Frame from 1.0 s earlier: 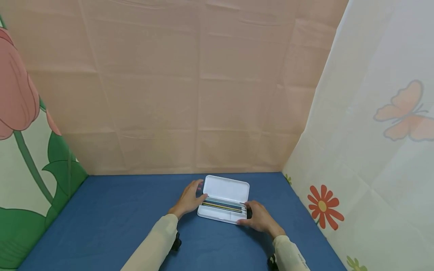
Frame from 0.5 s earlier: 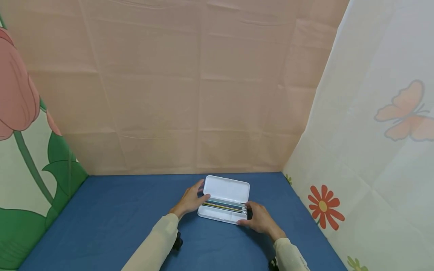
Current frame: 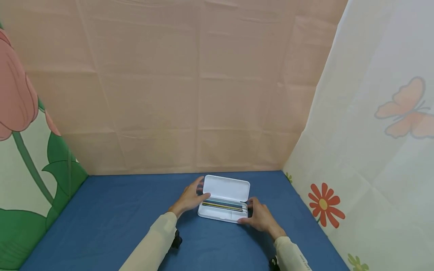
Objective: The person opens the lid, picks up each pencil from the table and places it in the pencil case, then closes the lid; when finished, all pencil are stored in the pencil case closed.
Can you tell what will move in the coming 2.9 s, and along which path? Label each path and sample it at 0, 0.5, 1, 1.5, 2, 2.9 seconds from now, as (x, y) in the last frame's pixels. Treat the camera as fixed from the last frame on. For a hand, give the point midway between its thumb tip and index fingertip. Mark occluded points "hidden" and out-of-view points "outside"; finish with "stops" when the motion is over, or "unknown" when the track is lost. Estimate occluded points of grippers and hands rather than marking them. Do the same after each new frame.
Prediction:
white pencil case: (224, 201) (224, 203) (225, 204) (224, 210) (224, 210) hidden
left hand: (204, 185) (205, 187) (203, 189) (204, 200) (207, 208) unknown

